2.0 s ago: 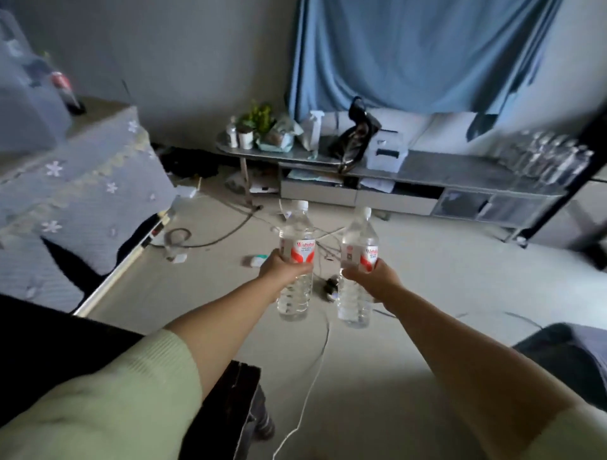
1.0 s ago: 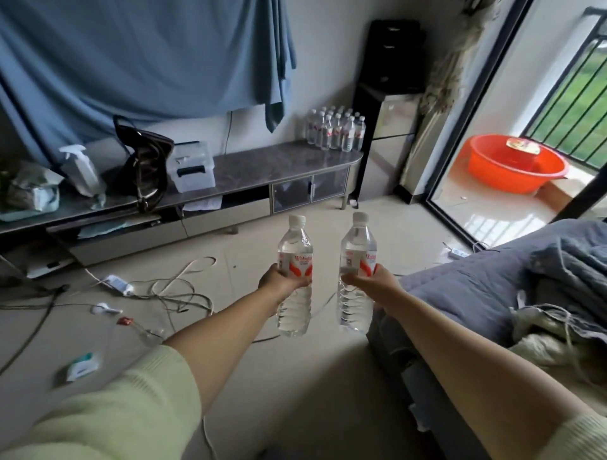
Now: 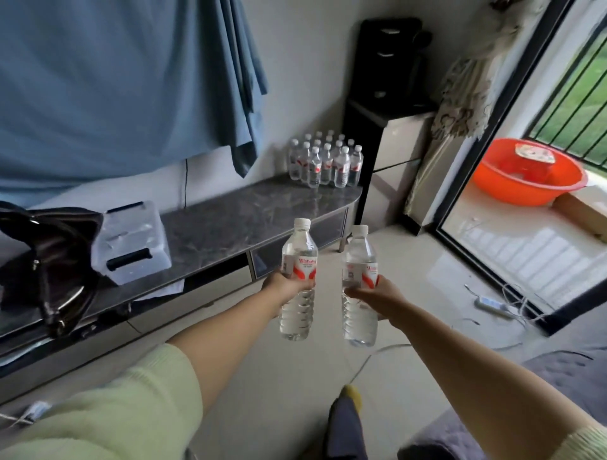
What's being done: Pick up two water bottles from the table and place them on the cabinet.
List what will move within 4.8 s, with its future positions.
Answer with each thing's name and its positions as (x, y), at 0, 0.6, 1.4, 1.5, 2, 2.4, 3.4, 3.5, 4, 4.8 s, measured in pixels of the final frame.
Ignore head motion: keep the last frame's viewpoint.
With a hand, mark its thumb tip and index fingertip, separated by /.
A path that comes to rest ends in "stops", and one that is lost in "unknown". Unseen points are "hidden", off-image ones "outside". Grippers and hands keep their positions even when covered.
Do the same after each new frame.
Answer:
clear water bottle with red label: (299, 279) (322, 188) (311, 162) (312, 166) (299, 167) (300, 173) stops
clear water bottle with red label: (359, 285) (370, 188) (337, 169) (335, 172) (327, 180) stops
left hand: (320, 281)/(301, 275) (339, 185)/(323, 192) (319, 162)/(309, 166) (318, 167)/(310, 171) (307, 168)/(297, 166) (307, 175)/(296, 171) (317, 104)/(312, 103) (319, 97)/(315, 97) (320, 93)/(314, 92) (276, 114)/(264, 118)
right hand: (345, 290)/(352, 284) (361, 187)/(365, 183) (325, 161)/(335, 163) (324, 165)/(334, 166) (318, 174)/(328, 173) (323, 177)/(333, 177) (328, 113)/(334, 112) (329, 103)/(336, 103) (329, 97)/(336, 100) (288, 113)/(287, 114)

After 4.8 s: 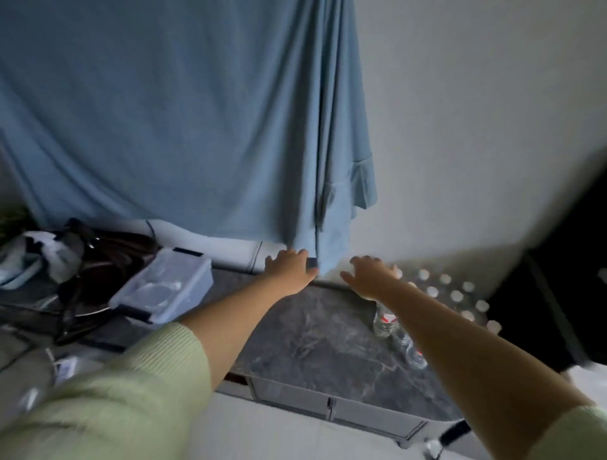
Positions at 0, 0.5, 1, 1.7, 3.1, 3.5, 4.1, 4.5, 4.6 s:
left hand: (315, 267)/(303, 261) (29, 398)/(12, 391) unknown
right hand: (341, 271)/(352, 264) (92, 371)/(119, 341) unknown

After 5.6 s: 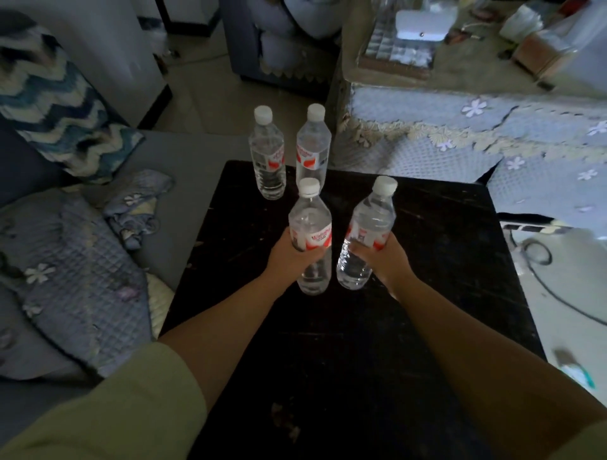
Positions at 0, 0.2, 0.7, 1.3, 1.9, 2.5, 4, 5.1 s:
clear water bottle with red label: (311, 237) (327, 269) (541, 355) outside hidden hidden hidden hidden
clear water bottle with red label: (367, 234) (393, 275) outside outside hidden hidden hidden hidden
left hand: (327, 250)/(310, 228) (348, 287)/(328, 260) (574, 399)/(542, 342) outside unknown
right hand: (347, 244)/(362, 229) (371, 280)/(389, 268) (584, 400)/outside outside unknown

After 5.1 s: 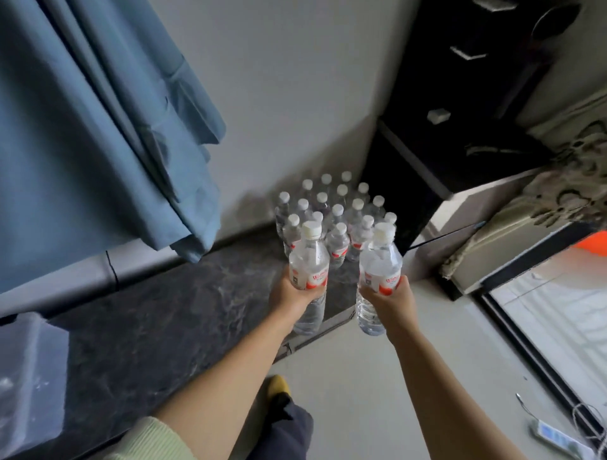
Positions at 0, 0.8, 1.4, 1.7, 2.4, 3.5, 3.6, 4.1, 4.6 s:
clear water bottle with red label: (308, 277) (313, 253) (315, 259) (316, 260) (316, 260) (316, 260) hidden hidden hidden
clear water bottle with red label: (378, 279) (352, 259) (357, 258) (354, 259) (354, 259) hidden hidden hidden hidden
left hand: (327, 290)/(306, 274) (320, 258)/(306, 250) (324, 264)/(305, 252) (326, 262)/(304, 244) (354, 157)/(350, 143) (154, 281)/(131, 285) (119, 341)/(84, 343) outside unknown
right hand: (359, 288)/(379, 279) (341, 262)/(360, 262) (342, 265)/(364, 263) (346, 268)/(373, 265) (359, 158)/(373, 141) (183, 252)/(177, 237) (151, 299)/(139, 279) outside unknown

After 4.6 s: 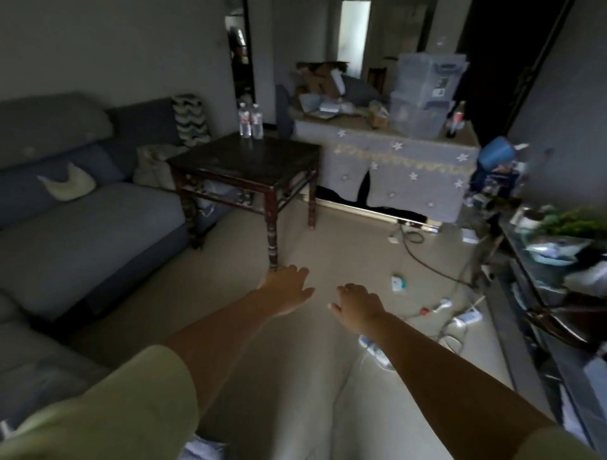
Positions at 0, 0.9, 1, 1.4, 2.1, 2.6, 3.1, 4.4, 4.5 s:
left hand: (313, 286)/(305, 272) (238, 200)/(230, 196) (232, 199)/(225, 196) (194, 179)/(188, 180) (187, 147)/(183, 148) (209, 133)/(206, 133) (231, 130)/(228, 128) (240, 131)/(237, 130) (238, 131)/(235, 132)
right hand: (329, 300)/(339, 291) (253, 205)/(259, 204) (246, 205)/(253, 203) (212, 183)/(219, 183) (201, 148)/(207, 150) (222, 133)/(227, 134) (239, 130)/(246, 132) (245, 133)/(255, 134) (243, 134)/(254, 136)

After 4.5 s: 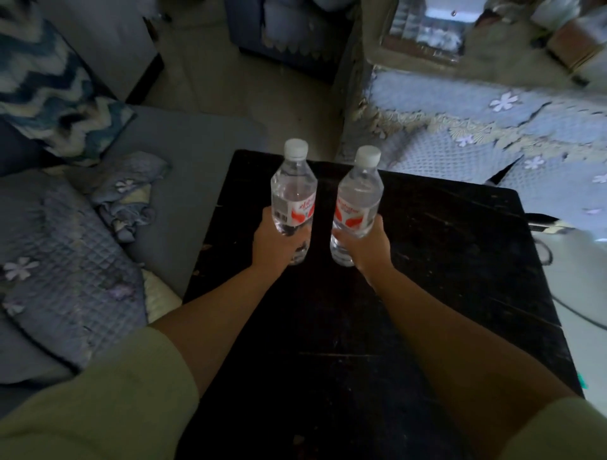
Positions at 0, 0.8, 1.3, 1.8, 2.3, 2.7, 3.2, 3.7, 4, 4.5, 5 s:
clear water bottle with red label: (293, 202) (508, 346) outside hidden hidden hidden hidden hidden hidden hidden hidden
clear water bottle with red label: (356, 207) outside outside hidden hidden hidden hidden hidden hidden hidden hidden
left hand: (311, 224)/(285, 208) (517, 385)/(477, 334) outside unknown
right hand: (330, 229)/(358, 217) (560, 397)/(596, 372) outside unknown

